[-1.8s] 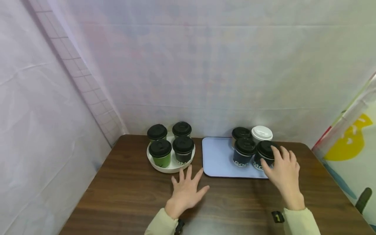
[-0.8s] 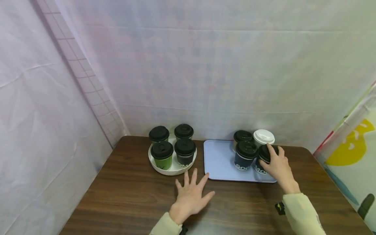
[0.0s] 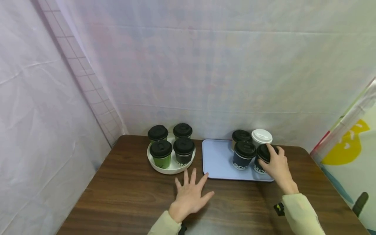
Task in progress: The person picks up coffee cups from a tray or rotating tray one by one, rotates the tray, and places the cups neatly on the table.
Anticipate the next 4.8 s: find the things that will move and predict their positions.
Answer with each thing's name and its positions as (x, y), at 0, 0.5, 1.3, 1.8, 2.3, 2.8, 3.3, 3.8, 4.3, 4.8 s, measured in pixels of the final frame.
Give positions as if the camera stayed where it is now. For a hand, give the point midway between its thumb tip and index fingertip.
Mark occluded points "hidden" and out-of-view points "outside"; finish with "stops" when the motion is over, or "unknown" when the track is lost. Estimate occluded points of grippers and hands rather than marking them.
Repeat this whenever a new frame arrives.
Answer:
black paper coffee cup with black lid: (264, 158) (278, 161) (302, 187) (306, 190) (307, 191) (313, 194) stops
navy paper coffee cup with black lid: (244, 155) (244, 155) (244, 155) (244, 155) (244, 155) (244, 155) (244, 155) (242, 155) (254, 163) (271, 177)
right hand: (261, 151) (275, 155) (300, 178) (304, 181) (305, 182) (277, 166) (242, 147) (239, 147) (251, 154) (268, 169)

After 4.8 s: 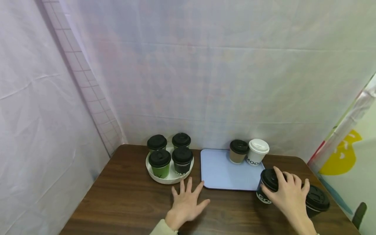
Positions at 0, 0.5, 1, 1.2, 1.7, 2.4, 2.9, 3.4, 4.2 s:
navy paper coffee cup with black lid: (269, 185) (278, 193) (279, 194) (279, 194) (283, 194) stops
right hand: (266, 177) (274, 184) (276, 185) (276, 185) (234, 168) (248, 145) (250, 145) (251, 145) (254, 148)

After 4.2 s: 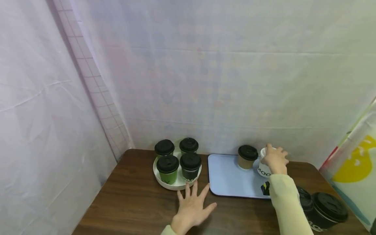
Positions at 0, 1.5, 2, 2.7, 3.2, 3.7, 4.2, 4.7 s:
white paper coffee cup with white lid: (267, 162) (260, 188) (263, 196) (266, 199) stops
right hand: (264, 153) (253, 180) (256, 186) (256, 190) (253, 187) (228, 164) (233, 153) (240, 149)

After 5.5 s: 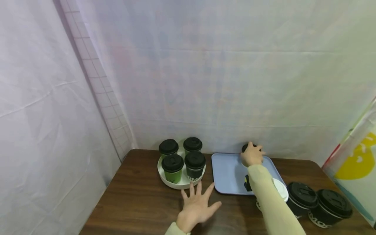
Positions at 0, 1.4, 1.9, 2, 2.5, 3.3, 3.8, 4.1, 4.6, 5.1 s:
brown paper coffee cup with black lid: (249, 154) (242, 172) (244, 181) (244, 184) (244, 191) (245, 196) stops
right hand: (244, 148) (237, 164) (239, 174) (239, 177) (238, 183) (239, 189) (240, 190) (219, 181) (192, 160) (188, 159)

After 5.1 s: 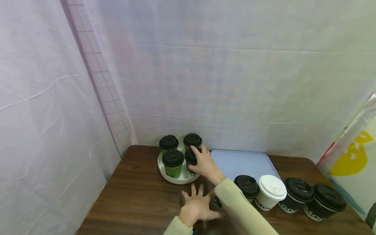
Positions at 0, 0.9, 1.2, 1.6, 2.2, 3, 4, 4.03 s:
black paper coffee cup with black lid: (194, 162) (195, 161) (198, 162) (205, 169) (215, 178) (243, 204) (315, 225) (316, 226)
left hand: (219, 199) (219, 199) (218, 200) (218, 203) (210, 204) (209, 201) unknown
right hand: (188, 155) (190, 154) (192, 156) (199, 162) (209, 171) (237, 197) (313, 215) (314, 215)

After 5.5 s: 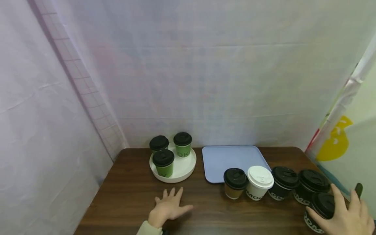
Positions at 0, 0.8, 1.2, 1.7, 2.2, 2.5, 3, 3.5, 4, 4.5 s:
green paper coffee cup with black lid: (164, 163) (164, 163) (163, 163) (167, 159) (193, 170) (223, 189) (278, 205) (291, 207) (293, 206) (288, 205)
left hand: (187, 196) (156, 171) (157, 170) (159, 172) unknown
right hand: (311, 190) (171, 162) (157, 159) (163, 156) (190, 166) (221, 185) (276, 198) (288, 200) (295, 202) (270, 191)

